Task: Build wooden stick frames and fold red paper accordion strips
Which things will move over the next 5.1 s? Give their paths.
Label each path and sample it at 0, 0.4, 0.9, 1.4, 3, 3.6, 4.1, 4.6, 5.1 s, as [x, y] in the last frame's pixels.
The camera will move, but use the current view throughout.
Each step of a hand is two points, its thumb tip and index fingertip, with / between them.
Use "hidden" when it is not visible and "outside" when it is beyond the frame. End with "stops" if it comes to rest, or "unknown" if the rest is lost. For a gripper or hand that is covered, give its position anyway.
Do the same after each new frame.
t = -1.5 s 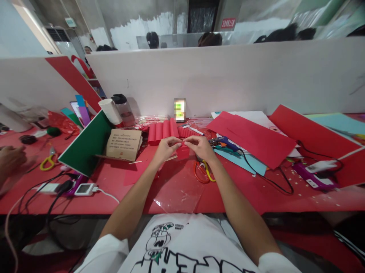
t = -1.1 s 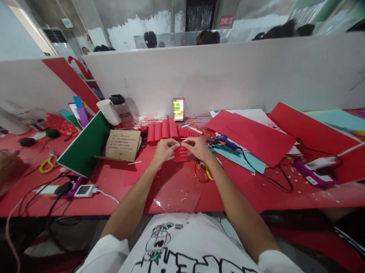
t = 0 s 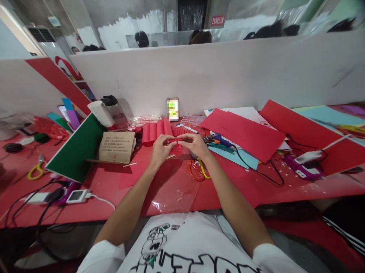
left hand: [176, 142]/[175, 139] [175, 142]/[175, 141] [176, 142]/[176, 142] [176, 142]/[176, 146] [177, 148]/[178, 150] [176, 147]/[177, 149] [174, 147]/[176, 148] stops
right hand: [178, 143]/[176, 139] [177, 142]/[176, 139] [178, 140]/[177, 142] [178, 142]/[176, 143] [176, 117]/[178, 113] unknown

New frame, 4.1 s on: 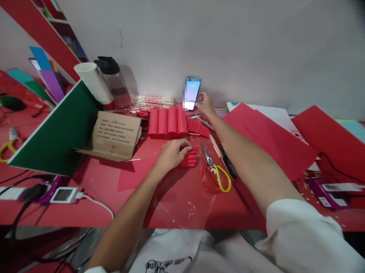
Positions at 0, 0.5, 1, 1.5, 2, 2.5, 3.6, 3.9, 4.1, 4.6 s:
red accordion-folded paper strip: [189, 157] [193, 156] [193, 156] [194, 158] [192, 164] [194, 164] [194, 161] [195, 156] stops
left hand: [190, 148]/[192, 149] [193, 145]/[190, 147] [193, 147]/[190, 148] [195, 150]/[191, 150] [197, 154]/[189, 153] [195, 152]/[191, 153] [198, 151]/[192, 151] [200, 153]/[198, 147] [198, 150]/[196, 144] [195, 147]/[194, 144]
right hand: [197, 101]/[199, 92] [193, 147]/[190, 146] [196, 148]/[194, 146] [196, 147]/[193, 147] [195, 151]/[191, 149] [198, 118]/[193, 115] [196, 148]/[192, 146] [199, 146]/[198, 144] [199, 145]/[198, 142] [198, 149]/[196, 142]

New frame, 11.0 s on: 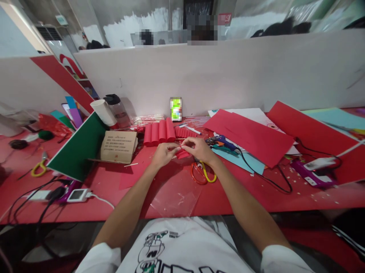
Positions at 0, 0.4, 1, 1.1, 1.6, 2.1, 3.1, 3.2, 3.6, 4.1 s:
red accordion-folded paper strip: [182, 152] [183, 150] [183, 149] [183, 148] [182, 149] [182, 150] [182, 150] [183, 149] [181, 145] [181, 145]
left hand: [182, 148]/[183, 150] [181, 145]/[182, 146] [181, 145]/[181, 145] [181, 145]/[180, 144] [181, 146]/[180, 145] [179, 147]/[179, 150] [181, 147]/[177, 151] [180, 145]/[178, 149] [183, 148]/[183, 142] [181, 146]/[182, 142]

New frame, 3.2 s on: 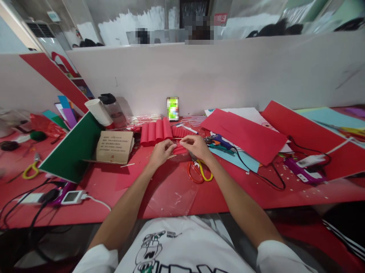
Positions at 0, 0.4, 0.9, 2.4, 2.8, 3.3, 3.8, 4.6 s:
left hand: [176, 145]/[174, 149] [180, 148]/[179, 142] [178, 146]/[178, 142] [178, 145]/[178, 146] [179, 146]/[177, 145] [178, 147]/[176, 148] [176, 144]/[176, 146] [178, 146]/[178, 143]

